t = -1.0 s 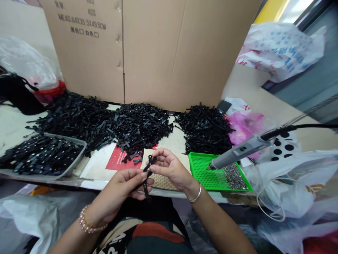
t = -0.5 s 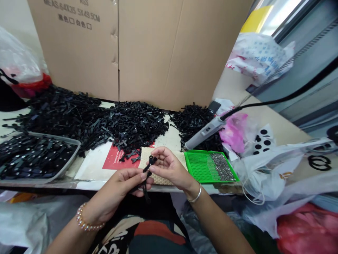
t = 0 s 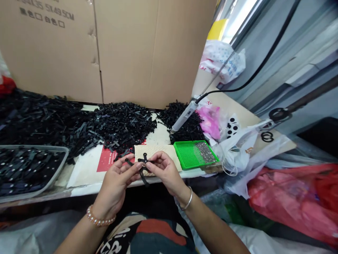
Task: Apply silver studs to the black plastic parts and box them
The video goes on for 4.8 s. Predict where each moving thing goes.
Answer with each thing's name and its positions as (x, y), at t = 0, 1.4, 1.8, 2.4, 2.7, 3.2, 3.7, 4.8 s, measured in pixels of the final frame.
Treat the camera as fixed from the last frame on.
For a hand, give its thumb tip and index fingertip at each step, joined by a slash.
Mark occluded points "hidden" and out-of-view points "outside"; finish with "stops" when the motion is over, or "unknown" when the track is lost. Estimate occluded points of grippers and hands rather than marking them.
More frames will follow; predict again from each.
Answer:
black plastic cross-shaped part: (143, 168) (174, 151) stops
gray corded electric screwdriver: (184, 116) hidden (219, 126) (218, 126) (217, 126) (222, 119) (203, 123) (201, 125)
left hand: (142, 164)/(134, 156) (175, 150)/(175, 150) (176, 151)/(174, 151) (179, 150)/(173, 152) stops

